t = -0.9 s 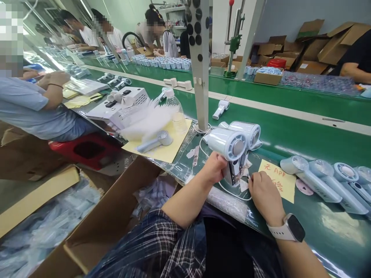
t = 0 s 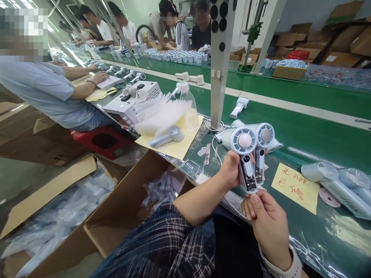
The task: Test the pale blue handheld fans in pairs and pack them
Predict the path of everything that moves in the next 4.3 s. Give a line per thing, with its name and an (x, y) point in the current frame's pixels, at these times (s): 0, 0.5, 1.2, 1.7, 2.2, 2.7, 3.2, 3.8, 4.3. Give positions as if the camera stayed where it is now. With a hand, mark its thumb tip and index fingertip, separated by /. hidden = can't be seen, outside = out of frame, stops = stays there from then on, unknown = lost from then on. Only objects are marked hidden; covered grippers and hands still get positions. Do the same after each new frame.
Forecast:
pale blue handheld fan: (244, 152) (234, 155) (255, 180) (263, 168) (269, 171) (258, 168) (263, 169) (265, 173) (284, 184)
pale blue handheld fan: (262, 147) (259, 149) (300, 177) (310, 190) (306, 186) (302, 191) (308, 191) (300, 192) (323, 205)
white charging cable: (216, 152) (226, 186) (218, 150) stops
left hand: (230, 153)/(251, 164) (216, 152)/(243, 167) (263, 186)/(266, 173) (273, 195)/(267, 180) (281, 205)/(271, 187) (269, 187)/(260, 172) (274, 190)/(261, 174) (260, 169)/(252, 169) (279, 185)/(267, 175)
right hand: (256, 189)/(252, 206) (259, 191)/(255, 210) (274, 202)/(276, 183) (292, 204)/(287, 193) (290, 201)/(284, 190) (294, 202)/(285, 191) (296, 202)/(288, 191) (318, 196)/(283, 187) (344, 205)/(308, 195)

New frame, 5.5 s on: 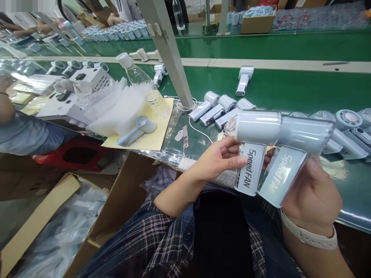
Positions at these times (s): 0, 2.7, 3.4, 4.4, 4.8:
pale blue handheld fan: (254, 147) (311, 156) hidden hidden hidden
pale blue handheld fan: (293, 152) (323, 170) hidden hidden hidden
pale blue handheld fan: (237, 112) (237, 112) (226, 108) (192, 138) (191, 138)
pale blue handheld fan: (244, 80) (244, 80) (244, 80) (254, 84) (225, 127)
left hand: (252, 161)/(254, 145) (313, 180)/(313, 139) (230, 118)/(224, 101) (188, 136)/(204, 138) (180, 129)/(208, 132)
right hand: (305, 153)/(292, 140) (297, 178)/(337, 148) outside/(357, 127) (244, 89)/(244, 90) (246, 148)/(249, 142)

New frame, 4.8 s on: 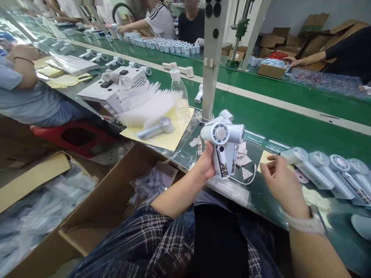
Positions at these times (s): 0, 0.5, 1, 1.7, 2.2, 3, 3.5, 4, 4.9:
pale blue handheld fan: (219, 144) (211, 149) (204, 151) (206, 154) (225, 151) (234, 159) (234, 155) (239, 157) (245, 162)
pale blue handheld fan: (234, 143) (226, 144) (222, 145) (223, 143) (270, 168) (269, 169) (268, 172) stops
white charging cable: (242, 183) (211, 193) (216, 195) (226, 200) (211, 148) stops
left hand: (209, 136)/(227, 143) (196, 142)/(220, 153) (192, 146)/(218, 156) (193, 151)/(222, 153) (226, 154)/(231, 155) (242, 179)/(238, 165) (239, 166)/(233, 160) (244, 174)/(238, 164) (245, 168)/(236, 159)
right hand: (254, 166)/(256, 161) (218, 190)/(221, 199) (221, 186)/(221, 198) (240, 182)/(237, 190) (260, 185)/(262, 176) (259, 183)/(257, 173) (263, 183)/(258, 176) (264, 183)/(256, 172) (277, 175)/(256, 172)

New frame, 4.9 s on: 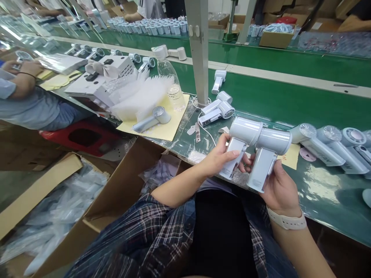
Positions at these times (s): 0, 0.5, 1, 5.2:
pale blue handheld fan: (268, 153) (274, 156) (276, 156) hidden
left hand: (243, 151)/(235, 143) (239, 148)/(238, 147) (238, 153)/(244, 149) (150, 135)/(152, 138)

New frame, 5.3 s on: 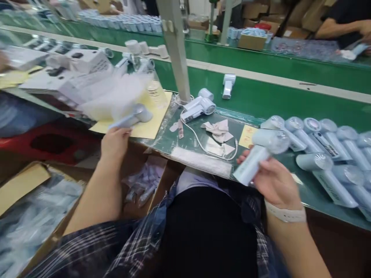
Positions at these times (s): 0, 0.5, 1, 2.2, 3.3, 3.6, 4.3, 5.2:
pale blue handheld fan: (262, 153) (257, 154) (241, 156) (248, 154) (252, 156) (284, 170) (284, 153) (285, 160)
bubble wrap bag: hidden hidden hidden (146, 125) (191, 158) (187, 157) (191, 146) (186, 142)
left hand: (133, 131)/(133, 134) (216, 170)/(206, 167) (148, 111)/(138, 117) (178, 139)/(176, 132) (212, 153)/(205, 159) (212, 150)/(202, 156) (219, 153)/(210, 157) (220, 156)/(214, 158)
right hand: (264, 158)/(256, 151) (250, 166)/(247, 155) (242, 166)/(233, 156) (256, 177)/(240, 157) (257, 171)/(241, 159) (252, 172)/(261, 168) (292, 167)/(266, 145) (258, 166)/(262, 161)

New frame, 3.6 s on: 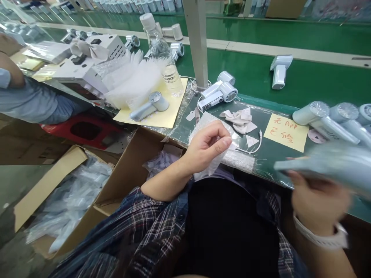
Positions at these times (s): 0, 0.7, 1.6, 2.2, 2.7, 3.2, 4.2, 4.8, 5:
pale blue handheld fan: (328, 166) (343, 145) (333, 154) (303, 147) (291, 146) (364, 37) outside outside outside
bubble wrap bag: (209, 147) (213, 135) (206, 130) (204, 131) (197, 127) (210, 97) (201, 115) (185, 139) (183, 138)
pale blue handheld fan: (218, 84) (218, 84) (218, 84) (218, 84) (218, 84) (242, 79) (234, 108) stops
pale blue handheld fan: (219, 96) (219, 96) (219, 96) (219, 96) (219, 96) (228, 95) (217, 119) stops
left hand: (240, 139)/(225, 146) (248, 143)/(234, 147) (246, 147)/(237, 148) (243, 148)/(236, 150) (235, 136)/(229, 137) (229, 84)/(225, 88) (197, 78)/(199, 83) (226, 129)/(225, 129) (224, 129)/(222, 128)
right hand: (281, 166)/(293, 162) (356, 164)/(311, 134) (291, 159)/(296, 154) (279, 156)/(275, 148) (289, 153)/(269, 145) (322, 77)/(330, 71) outside/(335, 130) outside/(345, 157) outside/(340, 153)

